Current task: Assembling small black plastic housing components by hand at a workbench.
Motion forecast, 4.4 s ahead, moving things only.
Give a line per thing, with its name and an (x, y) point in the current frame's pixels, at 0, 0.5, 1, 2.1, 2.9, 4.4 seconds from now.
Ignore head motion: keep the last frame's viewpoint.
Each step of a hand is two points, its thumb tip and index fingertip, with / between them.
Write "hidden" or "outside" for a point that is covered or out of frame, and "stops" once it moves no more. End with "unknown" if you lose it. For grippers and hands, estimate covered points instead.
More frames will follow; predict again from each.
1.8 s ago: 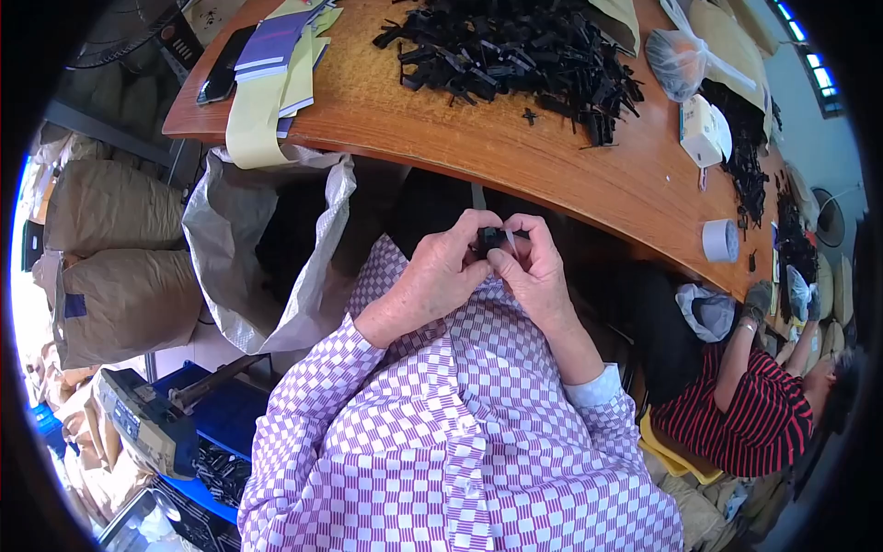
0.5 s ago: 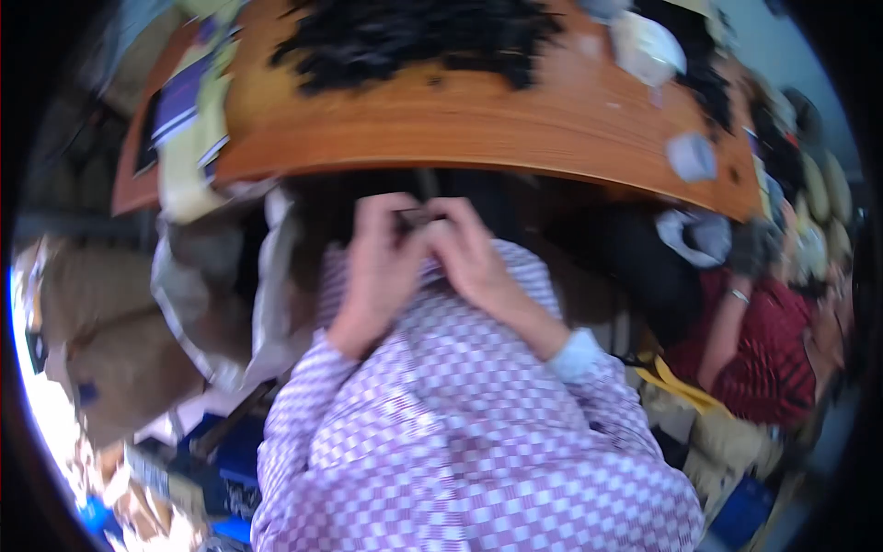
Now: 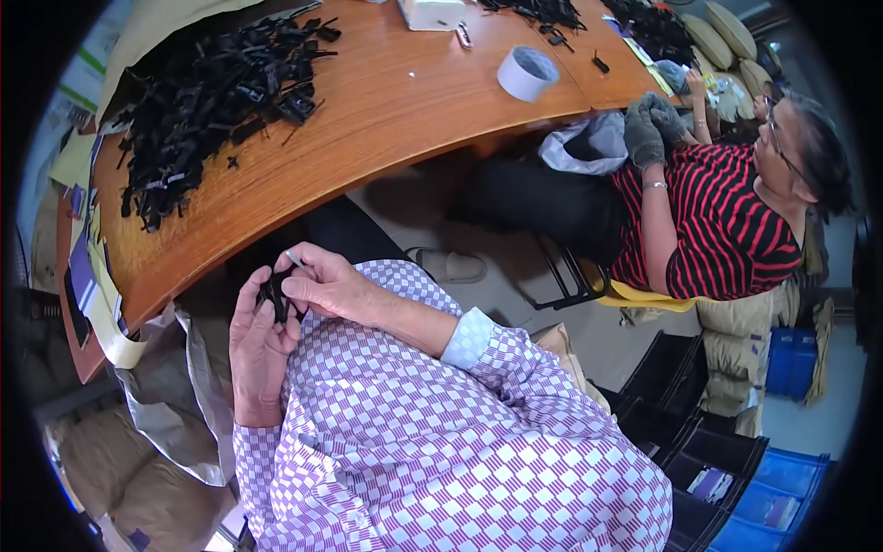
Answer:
small metal blade: (294, 258) (284, 279) (274, 302) hidden (262, 244) (278, 273)
black plastic housing: (276, 294) (282, 342) (261, 313) (157, 357) hidden hidden
black plastic housing: (248, 130) (248, 130) (248, 130) (248, 130) (272, 242) (251, 280)
left hand: (266, 298)/(268, 265) (274, 344)/(269, 313) (268, 328)/(254, 293) (166, 363)/(141, 345) (290, 265)/(255, 224) (259, 289)/(242, 265)
right hand: (285, 276)/(279, 279) (275, 337)/(277, 329) (275, 302)/(262, 300) (285, 204)/(281, 170) (257, 258)/(263, 269) (283, 273)/(277, 277)

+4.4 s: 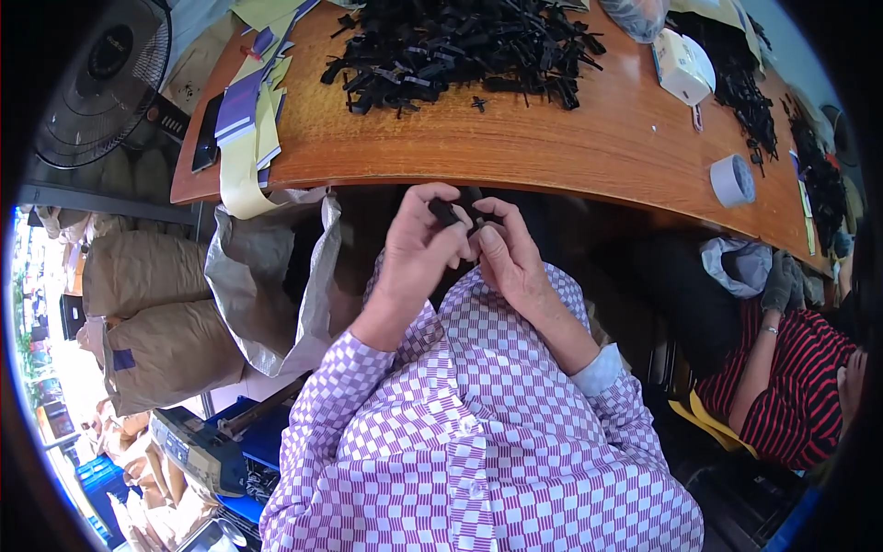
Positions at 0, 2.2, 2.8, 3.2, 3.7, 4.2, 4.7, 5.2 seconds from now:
small metal blade: (479, 224) (453, 239) (526, 101) hidden hidden hidden (454, 243) (465, 226)
black plastic housing: (444, 213) (443, 244) hidden hidden hidden hidden hidden hidden
black plastic housing: hidden hidden hidden (466, 204) (482, 224) (460, 234) (445, 246) (414, 221)
left hand: (462, 227)/(456, 197) (446, 252)/(456, 216) (313, 225)/(296, 181) (462, 225)/(465, 157) (471, 239)/(500, 193) (469, 251)/(464, 215) (451, 259)/(447, 229) (422, 218)/(422, 192)
right hand: (486, 227)/(473, 226) (460, 235)/(446, 218) (518, 112)/(518, 115) (484, 231)/(486, 234) (493, 231)/(499, 216) (486, 241)/(475, 239) (457, 247)/(454, 246) (458, 235)/(448, 225)

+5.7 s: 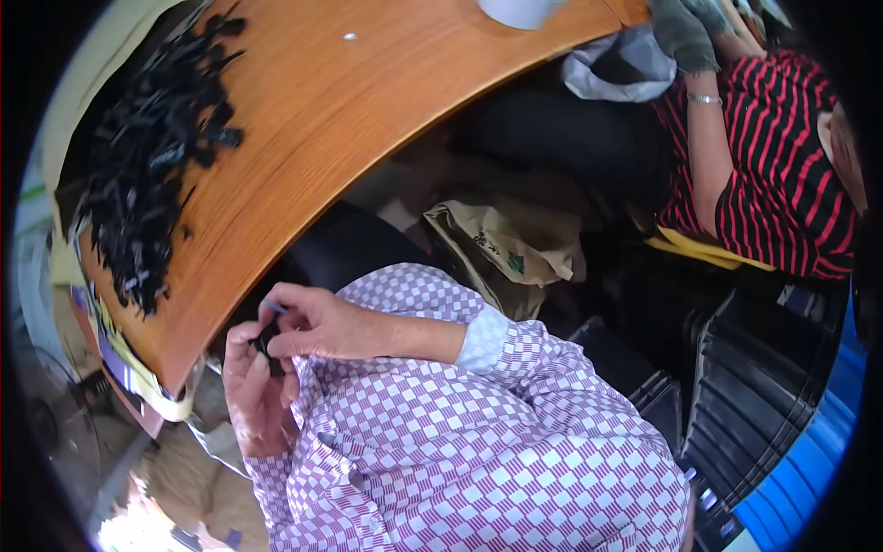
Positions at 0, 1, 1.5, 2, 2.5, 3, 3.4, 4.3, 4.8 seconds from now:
small metal blade: (277, 308) (273, 310) (270, 312) (256, 313) (261, 215) (283, 106) (262, 160) (234, 283) (235, 278)
black plastic housing: (269, 339) (277, 298) (267, 308) (250, 320) (237, 327) (240, 284) (235, 297) hidden hidden
black plastic housing: hidden hidden hidden hidden (247, 115) (272, 101) (258, 245) (230, 286) (232, 285)
left hand: (257, 353)/(252, 324) (283, 320)/(272, 283) (277, 324)/(258, 292) (255, 324)/(232, 303) (210, 299)/(233, 296) (204, 230)/(244, 201) (207, 245)/(261, 212) (245, 289)/(220, 275) (240, 289)/(213, 279)
right hand: (271, 346)/(268, 333) (285, 291)/(274, 284) (271, 313)/(261, 298) (252, 312)/(245, 299) (261, 125)/(255, 100) (288, 116)/(292, 98) (289, 220)/(253, 207) (233, 286)/(241, 283) (238, 287)/(238, 284)

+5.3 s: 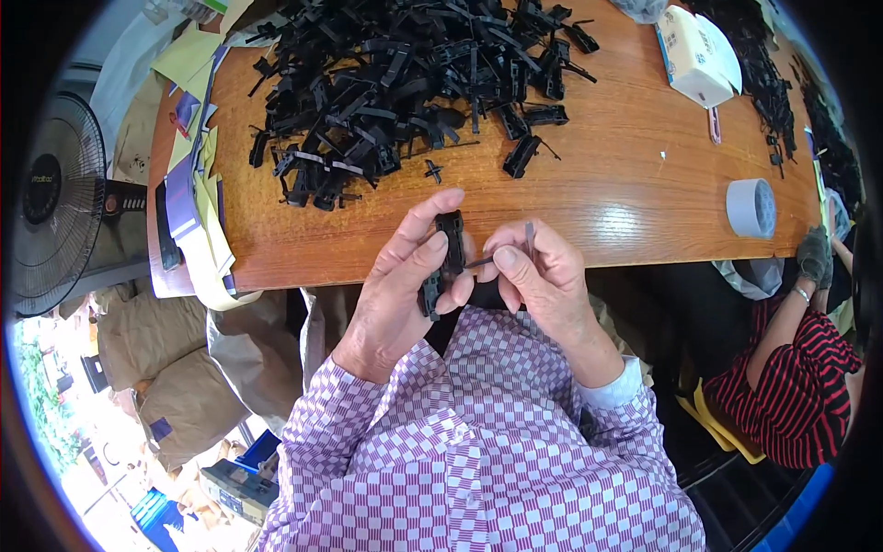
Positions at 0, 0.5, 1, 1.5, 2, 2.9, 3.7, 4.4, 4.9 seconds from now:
small metal blade: (530, 237) (502, 231) (445, 252) (438, 252) (432, 256) hidden (477, 308) (469, 345) (454, 344)
black plastic housing: (430, 294) hidden hidden hidden (394, 299) hidden hidden hidden hidden
black plastic housing: (450, 241) (467, 267) (436, 252) (436, 248) (423, 252) hidden hidden hidden hidden
black plastic housing: (521, 155) (521, 155) (521, 155) (521, 155) (521, 155) (521, 155) (440, 274) (441, 323) (436, 322)
left hand: (436, 232)/(453, 198) (472, 286)/(483, 237) (436, 268)/(438, 224) (433, 265)/(434, 226) (422, 273)/(415, 229) (259, 335)/(240, 313) (394, 319)/(406, 259) (403, 371)/(413, 314) (432, 355)/(422, 318)
right hand: (500, 251)/(490, 234) (474, 266)/(466, 253) (452, 251)/(436, 228) (446, 250)/(427, 224) (442, 256)/(410, 251) (562, 142)/(567, 141) (455, 321)/(449, 318) (453, 357)/(452, 358) (452, 357)/(438, 323)

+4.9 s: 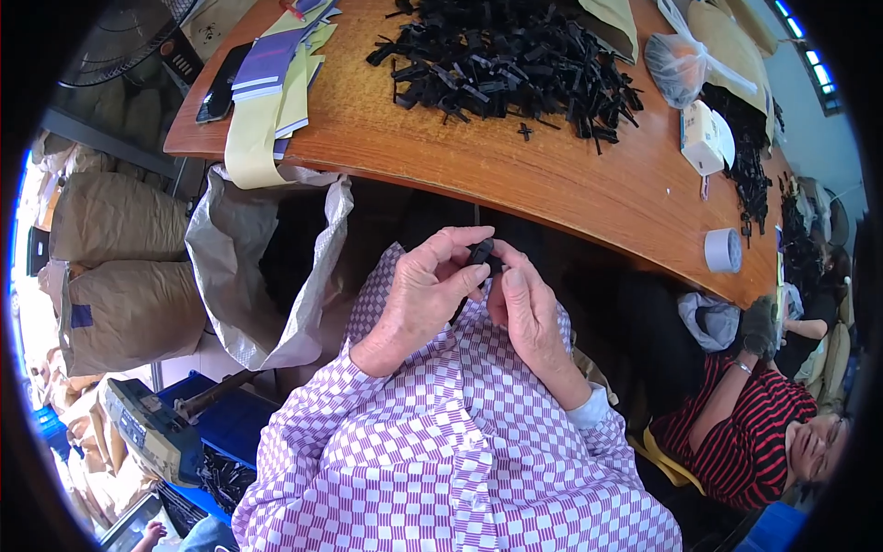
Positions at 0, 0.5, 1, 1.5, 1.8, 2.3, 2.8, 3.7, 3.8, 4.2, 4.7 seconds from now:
small metal blade: (503, 270) (489, 265) (485, 257) (526, 252) (518, 256) hidden hidden (649, 145) (649, 154) hidden hidden
black plastic housing: (481, 255) (479, 266) (475, 248) (472, 263) (480, 278) (462, 268) (459, 268) (469, 304) (471, 302) (448, 288) hidden
black plastic housing: hidden hidden hidden hidden hidden hidden hidden (627, 148) (618, 148) (477, 233) (476, 246)
left hand: (485, 272)/(489, 232) (477, 275)/(494, 240) (471, 259)/(479, 227) (473, 263)/(484, 231) (482, 285)/(492, 248) (465, 287)/(468, 251) (466, 281)/(464, 254) (480, 269)/(489, 270) (484, 269)/(497, 264) (468, 234)/(479, 206) (485, 260)/(479, 226)
right hand: (513, 269)/(491, 250) (490, 269)/(483, 242) (491, 260)/(475, 241) (509, 262)/(497, 258) (501, 269)/(492, 270) (484, 278)/(471, 285) (480, 274)/(472, 276) (639, 149)/(641, 162) (633, 158)/(632, 176) (507, 253)/(503, 267) (509, 269)/(506, 262)

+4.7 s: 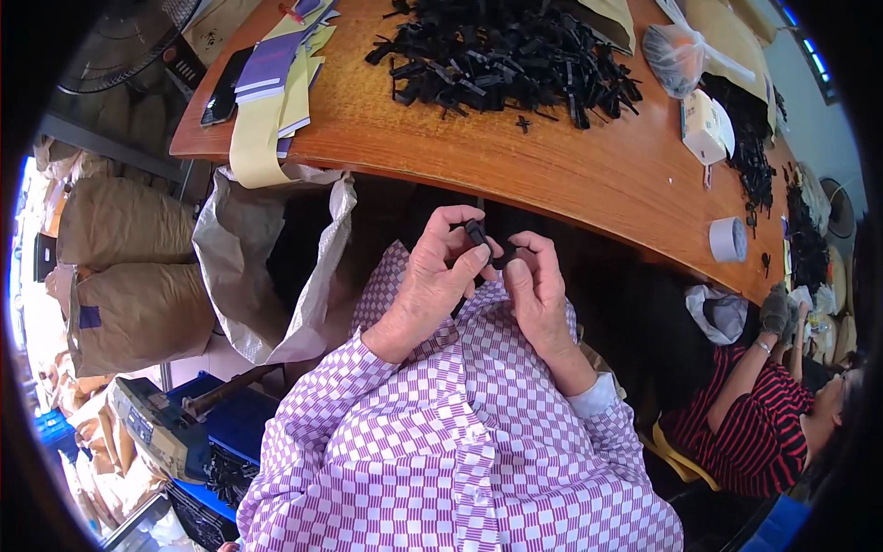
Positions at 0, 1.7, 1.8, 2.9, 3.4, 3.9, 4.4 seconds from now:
small metal blade: hidden (521, 241) (526, 244) (462, 239) hidden hidden hidden
black plastic housing: (477, 236) (493, 268) (497, 260) (458, 243) hidden hidden hidden
black plastic housing: hidden hidden hidden hidden hidden (624, 118) (513, 239)
left hand: (486, 249)/(480, 216) (493, 262)/(513, 242) (501, 273)/(519, 245) (463, 250)/(477, 217) (307, 232)/(308, 193) (389, 230)/(401, 199) (496, 210)/(522, 215)
right hand: (512, 259)/(509, 252) (508, 260)/(494, 246) (508, 263)/(496, 249) (465, 245)/(453, 230) (578, 124)/(597, 122) (653, 142)/(653, 164) (541, 243)/(542, 220)

